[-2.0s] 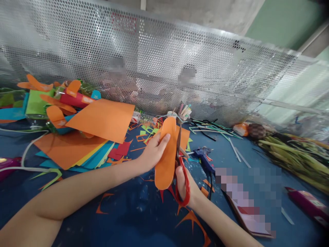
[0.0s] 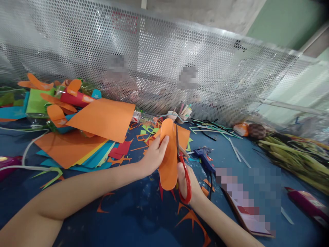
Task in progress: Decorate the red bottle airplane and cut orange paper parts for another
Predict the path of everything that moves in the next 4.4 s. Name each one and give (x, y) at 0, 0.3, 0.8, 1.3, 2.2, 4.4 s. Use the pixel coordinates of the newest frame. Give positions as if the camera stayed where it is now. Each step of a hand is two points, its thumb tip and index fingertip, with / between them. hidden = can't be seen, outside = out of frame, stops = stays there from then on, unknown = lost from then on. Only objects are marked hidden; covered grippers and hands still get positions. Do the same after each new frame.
red and yellow scissors: (180, 161) (181, 159) (181, 155) (186, 154) (195, 153) (183, 151)
rounded orange paper cutout: (169, 154) (168, 154) (167, 153) (165, 146) (163, 136) (160, 135)
left hand: (169, 137)/(173, 134) (169, 136)/(172, 133) (167, 135)/(171, 133) (167, 136)/(168, 134) (159, 130)/(157, 118) (162, 136)/(162, 133)

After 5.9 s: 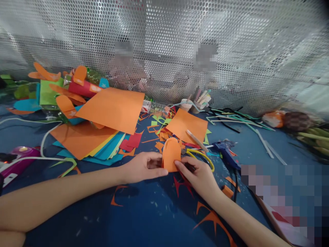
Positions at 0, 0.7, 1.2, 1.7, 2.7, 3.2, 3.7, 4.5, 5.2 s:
rounded orange paper cutout: (172, 155) (172, 162) (173, 161) (173, 162) (173, 157) (170, 150) (170, 151) (171, 151) (171, 146)
left hand: (168, 171)/(174, 164) (165, 174)/(172, 172) (166, 173)/(174, 163) (167, 172)/(174, 164) (172, 172)/(172, 171) (171, 167)/(173, 165) (171, 168)/(172, 168) (171, 170)/(173, 167) (169, 161)/(171, 159)
right hand: (176, 162)/(178, 169) (179, 159)/(180, 162) (180, 159)/(180, 161) (180, 158)/(180, 160) (180, 158)/(178, 158) (174, 164)/(177, 171) (173, 166)/(178, 173) (173, 166)/(175, 172) (177, 160)/(176, 163)

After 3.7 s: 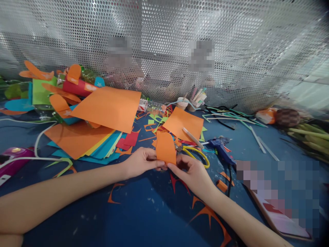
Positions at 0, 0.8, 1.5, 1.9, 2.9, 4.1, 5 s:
rounded orange paper cutout: (166, 148) (167, 148) (167, 143) (167, 141) (161, 155) (166, 158) (160, 151)
left hand: (167, 164)/(168, 165) (167, 167)/(170, 164) (165, 158)/(167, 156) (165, 157)/(165, 158) (165, 160)/(166, 152) (149, 146)/(154, 142) (157, 160)/(167, 141)
right hand: (169, 163)/(174, 169) (169, 163)/(172, 168) (173, 157)/(173, 160) (175, 154)/(175, 157) (181, 154)/(173, 151) (186, 149)/(185, 144) (184, 153)/(185, 148)

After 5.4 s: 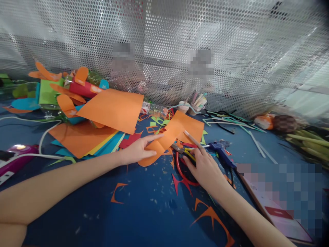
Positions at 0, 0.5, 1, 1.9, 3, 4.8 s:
red and yellow scissors: (182, 152) (179, 149) (190, 145) (179, 159) (178, 159) (176, 168)
rounded orange paper cutout: (158, 146) (152, 138) (155, 129) (163, 139) (163, 139) (156, 148)
left hand: (158, 153)/(165, 135) (153, 143)/(159, 129) (155, 136)/(160, 117) (159, 148)/(171, 126) (159, 150)/(173, 125) (155, 158)/(169, 132)
right hand: (186, 156)/(190, 156) (182, 158)/(187, 154) (190, 158)/(182, 157) (181, 183)/(181, 175) (183, 185)/(184, 176) (183, 190)/(189, 187)

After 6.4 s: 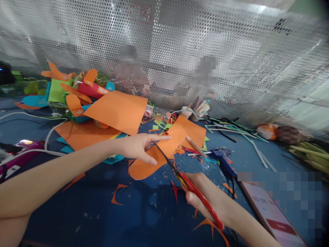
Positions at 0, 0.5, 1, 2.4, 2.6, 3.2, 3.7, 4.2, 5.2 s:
red and yellow scissors: (177, 172) (177, 172) (185, 154) (191, 154) stops
rounded orange paper cutout: (158, 152) (159, 152) (155, 142) (176, 161) (174, 163) (165, 140) hidden hidden (154, 129)
small orange paper sheet: (188, 133) (188, 133) (188, 133) (188, 133) (188, 133) (188, 133) (188, 133) (184, 129) (161, 156)
left hand: (158, 166)/(175, 139) (159, 165)/(171, 137) (155, 147)/(163, 128) (170, 160)/(170, 153) (167, 157)/(168, 156) (160, 135)/(160, 137) (166, 135)/(172, 133) (169, 131)/(170, 129) (144, 171)/(145, 173)
right hand: (186, 197)/(191, 196) (184, 193)/(190, 195) (189, 162)/(193, 163) (180, 161)/(181, 161) (176, 164)/(178, 166) (177, 163)/(177, 158) (178, 165)/(175, 164) (183, 163)/(178, 158) (170, 179)/(168, 180)

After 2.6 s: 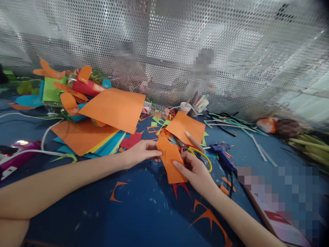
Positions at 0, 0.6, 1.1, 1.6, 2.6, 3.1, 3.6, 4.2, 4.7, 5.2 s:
rounded orange paper cutout: (172, 160) (163, 137) hidden hidden (152, 126) stops
small orange paper sheet: (186, 128) (186, 128) (186, 128) (183, 124) (159, 153) stops
left hand: (165, 154)/(166, 153) (158, 132)/(159, 134) (165, 132)/(170, 129) (166, 127)/(168, 126) (143, 168)/(143, 170) (141, 166)/(146, 160) (141, 168)/(146, 167) (141, 168)/(146, 168) (139, 169)/(146, 169) (143, 174)/(154, 174)
right hand: (174, 161)/(176, 162) (175, 159)/(175, 154) (176, 161)/(173, 160) (182, 159)/(176, 155) (169, 175)/(167, 176) (174, 168)/(176, 160) (175, 167)/(176, 161) (175, 167)/(174, 162) (178, 167)/(173, 163) (177, 166)/(174, 169)

